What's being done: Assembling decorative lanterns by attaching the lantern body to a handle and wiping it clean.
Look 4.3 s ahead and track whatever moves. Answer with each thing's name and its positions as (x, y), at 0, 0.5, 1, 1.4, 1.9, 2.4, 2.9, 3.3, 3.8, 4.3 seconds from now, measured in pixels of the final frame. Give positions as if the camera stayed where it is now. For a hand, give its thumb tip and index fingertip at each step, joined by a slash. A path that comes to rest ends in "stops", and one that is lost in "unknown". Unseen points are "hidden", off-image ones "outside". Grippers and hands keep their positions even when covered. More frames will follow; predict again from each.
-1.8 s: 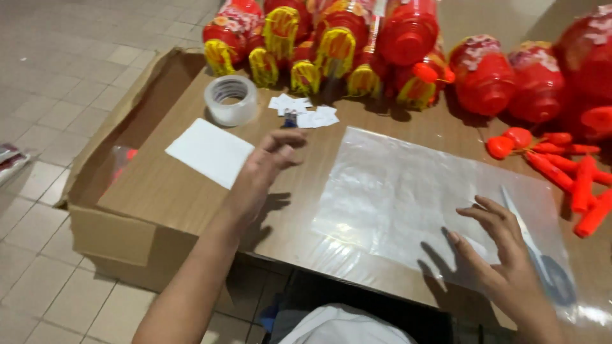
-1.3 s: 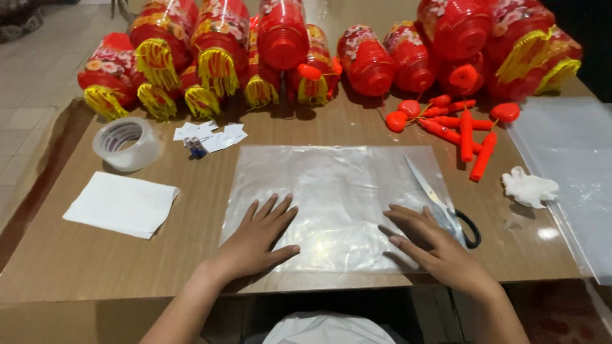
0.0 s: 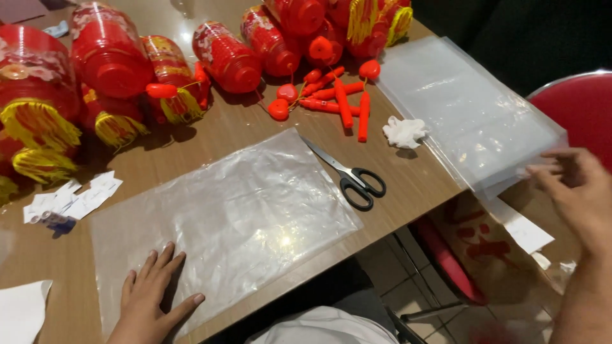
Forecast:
crumpled white tissue: (405, 132) (405, 132) (405, 132) (407, 130) (402, 126) (355, 117) (242, 136) (221, 128) (232, 127) (232, 127)
black-handled scissors: (348, 176) (348, 176) (348, 176) (348, 176) (348, 176) (348, 176) (348, 176) (348, 176) (357, 178) (380, 166)
clear tape scrap: (524, 173) (563, 267) (572, 270) hidden hidden hidden hidden hidden hidden hidden
left hand: (198, 298)/(183, 254) (202, 293)/(183, 249) (201, 293)/(182, 249) (194, 290)/(192, 271) (199, 301)/(194, 282) (191, 328)/(186, 300) (217, 303)/(208, 285) (217, 331)/(212, 292) (189, 315)/(189, 282) (200, 312)/(194, 275)
right hand: (529, 172)/(539, 159) (563, 262)/(580, 261) (611, 233)/outside (414, 142)/(414, 131) (400, 131)/(400, 126) (336, 126)/(336, 112) (228, 145)/(222, 137) (211, 137)/(218, 131) (288, 146)/(289, 140) (378, 174)/(372, 160)

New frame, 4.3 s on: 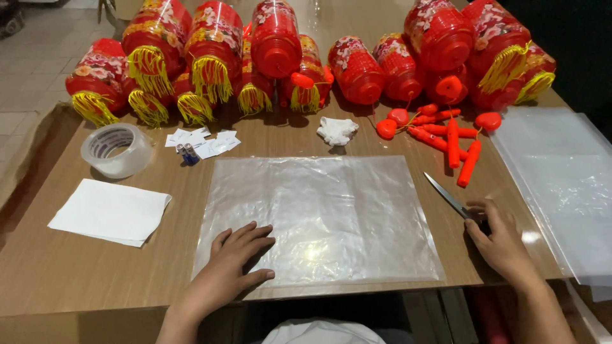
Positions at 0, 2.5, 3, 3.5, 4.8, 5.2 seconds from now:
red floral lantern with yellow tassel: (534, 72) (591, 25) (545, 37) (436, 66) (354, 136) (341, 128)
red plastic lantern handle: hidden (552, 72) (451, 101) (259, 155) (255, 174) (274, 161)
black-handled scissors: (469, 214) (434, 200) stops
right hand: (469, 220)/(466, 206) (594, 30)/outside unknown

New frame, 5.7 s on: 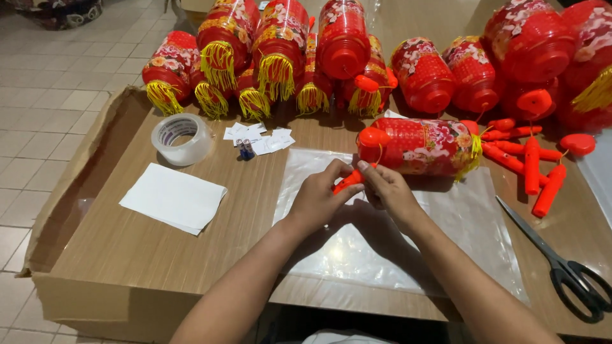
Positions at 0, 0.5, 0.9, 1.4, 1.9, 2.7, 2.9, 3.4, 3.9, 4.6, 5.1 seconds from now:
red plastic lantern handle: (349, 181) (358, 183) (354, 185) (340, 200) (340, 204) (334, 204) (350, 194) (342, 204) (330, 209) (342, 192) (342, 188)
left hand: (361, 189)/(351, 173) (370, 206)/(354, 178) (368, 196)/(361, 179) (352, 175)/(361, 181) (352, 176)/(364, 199) (353, 180)/(356, 203) (369, 196)/(361, 194) (357, 178)/(365, 196) (358, 196)/(360, 201) (366, 208)/(368, 192) (363, 207)/(365, 184)
right hand: (363, 161)/(368, 187) (372, 160)/(378, 187) (368, 167)/(372, 191) (362, 169)/(365, 196) (361, 172)/(362, 195) (364, 179)/(358, 191) (375, 177)/(367, 187) (372, 174)/(357, 183) (377, 175)/(367, 182) (370, 170)/(357, 182) (381, 159)/(366, 180)

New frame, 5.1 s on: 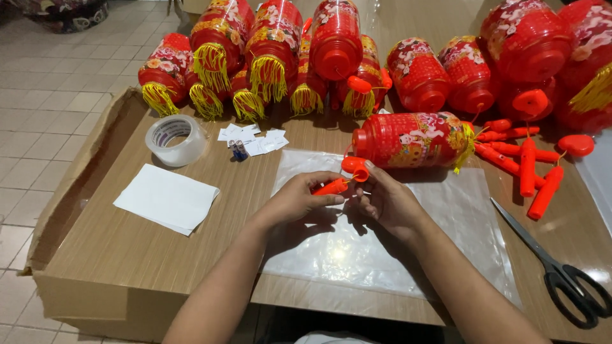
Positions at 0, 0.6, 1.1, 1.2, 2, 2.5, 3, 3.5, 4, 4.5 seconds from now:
left hand: (350, 209)/(353, 186) (334, 209)/(337, 187) (336, 203)/(346, 187) (335, 201)/(346, 185) (351, 201)/(354, 192) (350, 201)/(352, 180) (339, 195)/(340, 179) (342, 191)/(347, 190) (342, 188)/(346, 194) (348, 197)/(341, 182)
right hand: (370, 161)/(355, 181) (346, 185)/(341, 183) (346, 184)/(349, 167) (344, 192)/(352, 168) (354, 181)/(361, 162) (362, 169)/(348, 157) (348, 176)/(344, 168) (348, 182)/(341, 175) (344, 180)/(338, 179) (354, 171)/(350, 181)

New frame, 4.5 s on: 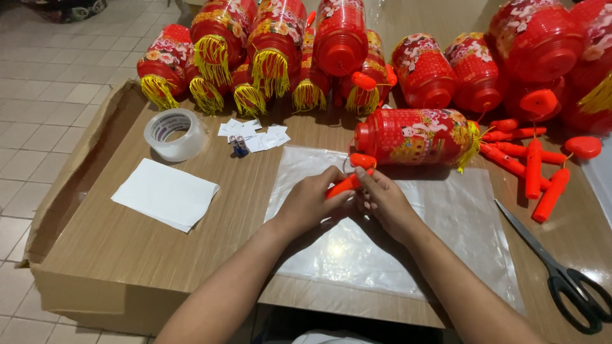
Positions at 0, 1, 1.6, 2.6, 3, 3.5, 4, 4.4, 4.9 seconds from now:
red floral lantern with yellow tassel: (417, 137) (417, 137) (417, 137) (417, 137) (417, 137) (417, 137) (426, 140) (362, 156) (377, 150)
red plastic lantern handle: (342, 186) (344, 186) (345, 185) (345, 186) (341, 183) (342, 181) (320, 155) (271, 150) (289, 167)
left hand: (350, 196)/(343, 181) (349, 195)/(335, 174) (350, 193)/(334, 171) (348, 195)/(335, 171) (349, 189)/(333, 164) (353, 190)/(333, 166) (324, 164)/(302, 149) (271, 154)/(250, 144) (291, 178)/(274, 161)
right hand: (357, 170)/(353, 179) (351, 173)/(352, 177) (353, 171)/(353, 178) (352, 177)/(351, 177) (352, 177)/(348, 177) (353, 177)/(347, 175) (354, 179)/(352, 170) (327, 232)/(319, 204) (432, 134)/(422, 133)

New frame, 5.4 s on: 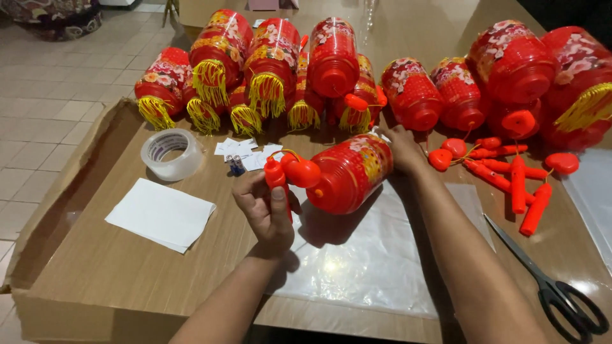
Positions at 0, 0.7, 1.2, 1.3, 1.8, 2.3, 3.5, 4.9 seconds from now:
crumpled white tissue: (381, 134) (429, 192) (351, 205) (350, 208) (364, 239) (333, 195) (347, 194) (353, 195)
red floral lantern with yellow tassel: (350, 172) (379, 184) (403, 168) stops
red plastic lantern handle: (277, 183) (351, 218) (346, 179) (338, 180) (354, 224) (364, 222) (369, 226) (366, 221)
left hand: (268, 191)/(258, 175) (347, 202)/(348, 193) (357, 206)/(358, 184) (353, 202)/(356, 190) (369, 226)/(375, 222) (328, 186)/(333, 164) (339, 196)/(344, 183) (349, 206)/(358, 190)
right hand: (380, 146)/(374, 134) (440, 154)/(426, 181) (370, 195)/(357, 190) (384, 189)/(363, 184) (360, 191)/(342, 190) (367, 193)/(353, 193) (356, 211)/(346, 203) (356, 209)/(354, 194)

